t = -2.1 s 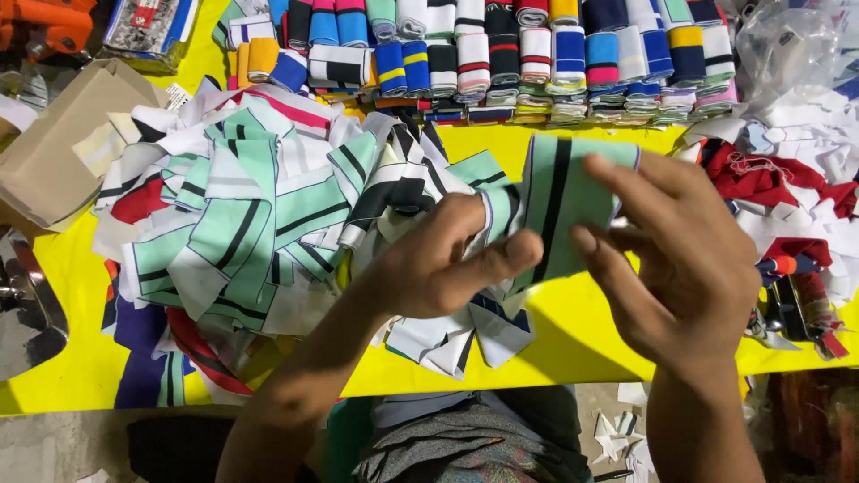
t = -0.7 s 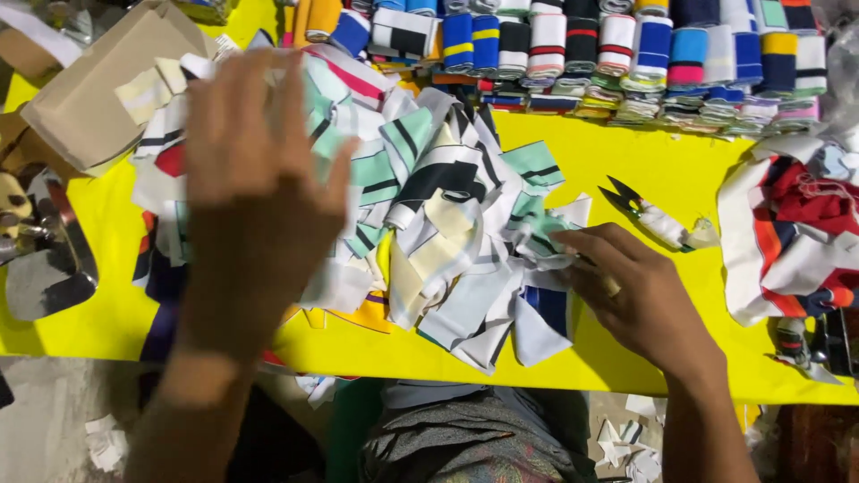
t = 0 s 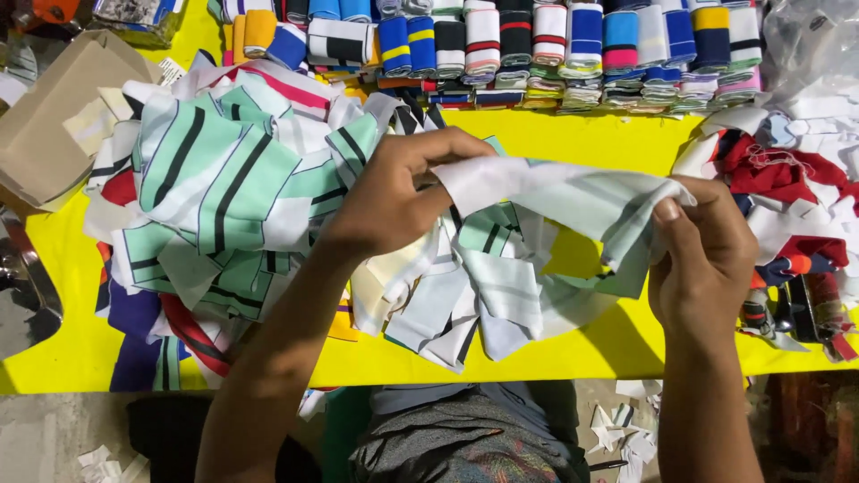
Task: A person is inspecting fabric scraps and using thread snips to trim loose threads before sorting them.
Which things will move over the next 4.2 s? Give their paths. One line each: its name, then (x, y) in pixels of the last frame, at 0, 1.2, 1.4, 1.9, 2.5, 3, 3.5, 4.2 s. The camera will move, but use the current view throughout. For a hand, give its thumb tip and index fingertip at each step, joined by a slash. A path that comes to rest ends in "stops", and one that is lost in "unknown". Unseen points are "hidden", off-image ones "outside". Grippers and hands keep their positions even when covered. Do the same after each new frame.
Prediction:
mint and white striped fabric strip: (584, 208) (587, 234) (508, 242) (430, 219) (475, 271) (475, 268) stops
black thread snips with wrapped handle: (608, 204) (608, 204) (608, 204) (602, 204) (596, 204) (600, 177) (568, 169) (558, 209)
left hand: (479, 183)/(501, 158) (591, 389)/(604, 364) (639, 411)/(696, 372) (607, 257)/(602, 247) (525, 212)/(543, 190) (508, 211)/(523, 203) (492, 197)/(515, 179) (506, 214)/(520, 169)
right hand: (668, 204)/(660, 199) (552, 192)/(526, 143) (451, 239)/(412, 177) (556, 237)/(555, 233) (585, 222)/(576, 182) (605, 178)/(589, 151) (565, 171)/(547, 157) (545, 214)/(519, 201)

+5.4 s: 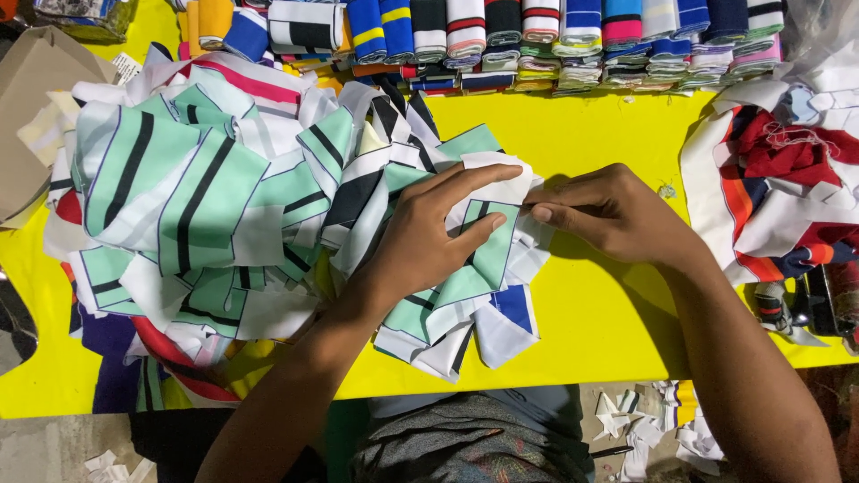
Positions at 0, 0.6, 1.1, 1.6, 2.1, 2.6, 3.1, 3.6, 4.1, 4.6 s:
black thread snips with wrapped handle: (550, 205) (551, 205) (570, 190) (584, 198) (573, 207) (574, 205) (574, 192) (570, 186) (559, 184) (554, 177)
left hand: (502, 214)/(519, 167) (501, 215)/(519, 165) (501, 215)/(518, 161) (523, 240)/(500, 122) (518, 254)/(512, 185) (506, 235)/(488, 221) (510, 214)/(487, 143) (505, 218)/(524, 203) (506, 219)/(520, 206) (499, 204)/(513, 183)
right hand: (534, 208)/(506, 195) (537, 211)/(509, 198) (561, 193)/(533, 184) (529, 209)/(548, 215) (524, 222)/(535, 227) (527, 214)/(540, 223) (527, 196)/(533, 210) (531, 186)/(530, 199) (546, 187)/(522, 167) (539, 186)/(533, 176)

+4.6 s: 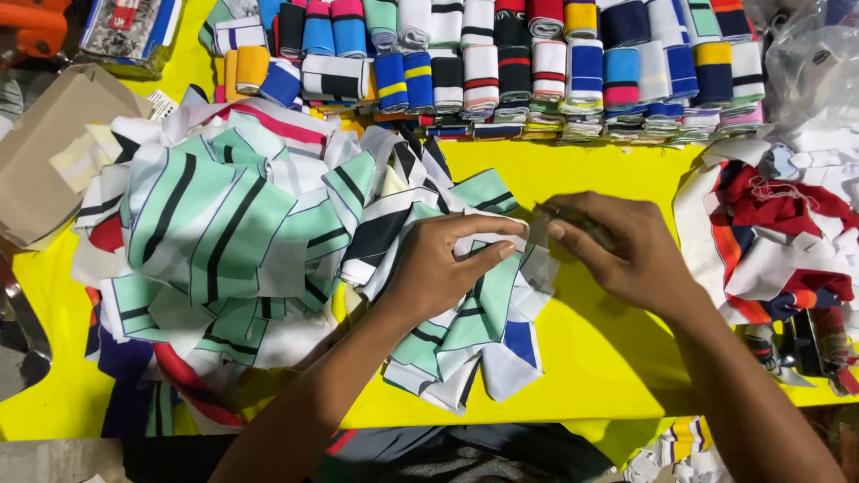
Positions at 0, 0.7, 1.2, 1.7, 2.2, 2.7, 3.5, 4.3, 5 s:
black thread snips with wrapped handle: (561, 219) (562, 226) (554, 232) (549, 236) (547, 240) (544, 240) stops
left hand: (511, 243)/(524, 224) (513, 227)/(521, 202) (513, 234)/(524, 208) (520, 243)/(532, 211) stops
right hand: (548, 228)/(542, 218) (573, 240)/(542, 218) (550, 235)/(522, 219) (539, 242)/(510, 228) (540, 246)/(512, 229) (537, 246)/(515, 232) (534, 247)/(513, 234) stops

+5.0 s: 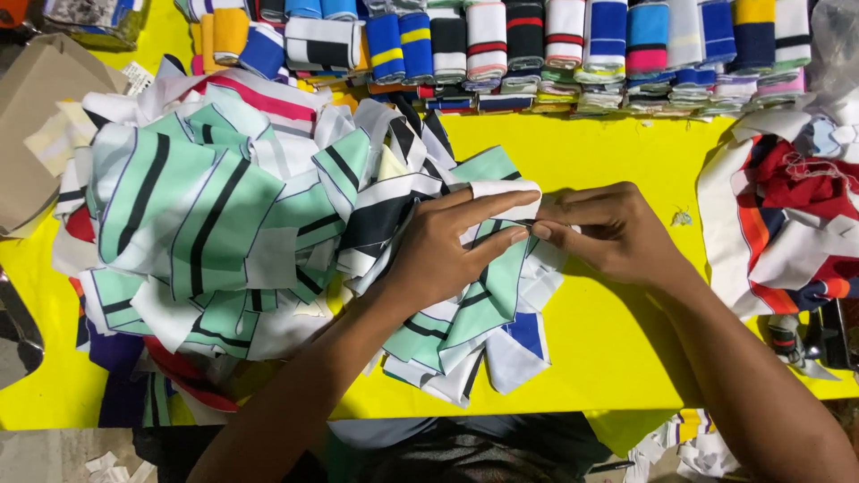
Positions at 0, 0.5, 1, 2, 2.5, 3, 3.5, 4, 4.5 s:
left hand: (525, 231)/(539, 191) (526, 233)/(540, 193) (526, 232)/(542, 191) (525, 236)/(544, 194) (523, 240)/(543, 199) (521, 240)/(544, 198) (500, 228)/(545, 200) (502, 206)/(526, 195) (503, 204)/(526, 199)
right hand: (539, 228)/(512, 214) (536, 229)/(509, 212) (535, 229)/(509, 208) (532, 232)/(512, 225) (530, 234)/(526, 245) (525, 232)/(542, 258) (546, 222)/(519, 207) (549, 221)/(526, 200) (550, 223)/(526, 202)

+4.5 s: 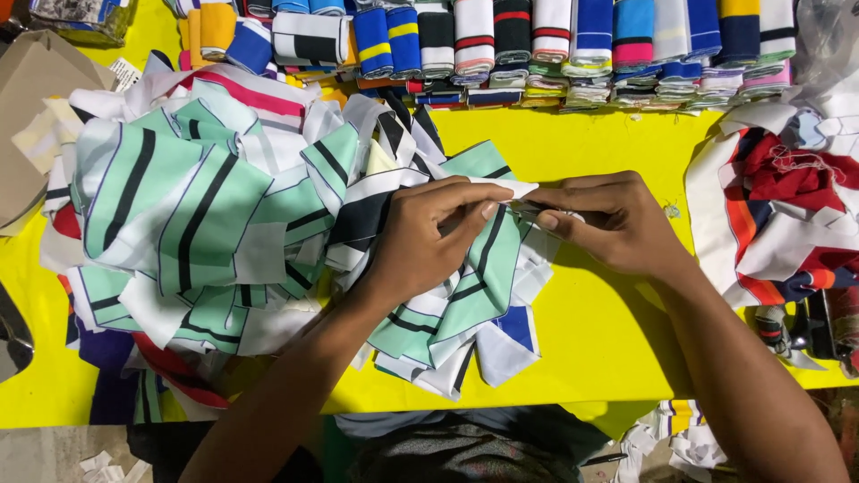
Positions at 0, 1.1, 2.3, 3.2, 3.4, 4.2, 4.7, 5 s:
mint and white striped fabric strip: (481, 282) (480, 285) (482, 285) (484, 286) (484, 287) (478, 297) (466, 292) (463, 268)
black thread snips with wrapped handle: (548, 211) (544, 222) (539, 222) (537, 219) (537, 219) (545, 220) (589, 200) (571, 209)
left hand: (493, 197)/(515, 191) (508, 225)/(527, 202) (514, 227)/(532, 201) (517, 230)/(536, 198) (519, 231)/(538, 198) (493, 235)/(519, 220) (503, 242)/(514, 232) (492, 221)/(498, 209)
right hand: (541, 216)/(517, 195) (530, 230)/(510, 218) (527, 227)/(513, 225) (524, 223)/(505, 218) (523, 226)/(505, 221) (511, 230)/(486, 196) (560, 206)/(559, 199) (551, 221)/(549, 216)

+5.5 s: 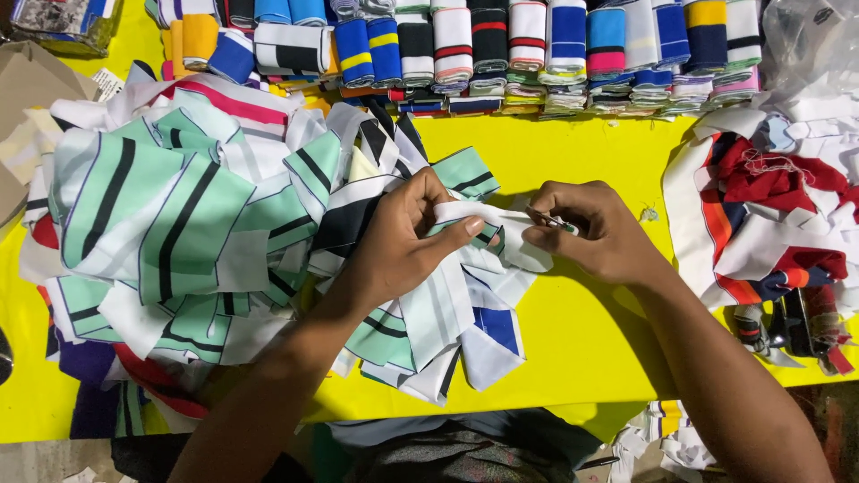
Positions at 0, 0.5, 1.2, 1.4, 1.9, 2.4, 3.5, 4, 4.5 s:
mint and white striped fabric strip: (450, 268) (448, 272) (446, 282) stops
black thread snips with wrapped handle: (556, 221) (558, 214) (562, 198) (559, 204) (530, 230) (533, 222) stops
left hand: (469, 220)/(440, 218) (462, 212)/(495, 225) (484, 227)/(501, 226) (479, 228)/(503, 229) (486, 223)/(502, 218) (492, 224)/(500, 208) stops
right hand: (531, 233)/(527, 232) (534, 224)/(535, 228) (536, 203)/(531, 197) (549, 212)/(533, 198) (527, 242)/(507, 225) (525, 227)/(502, 206) (520, 226)/(497, 205) stops

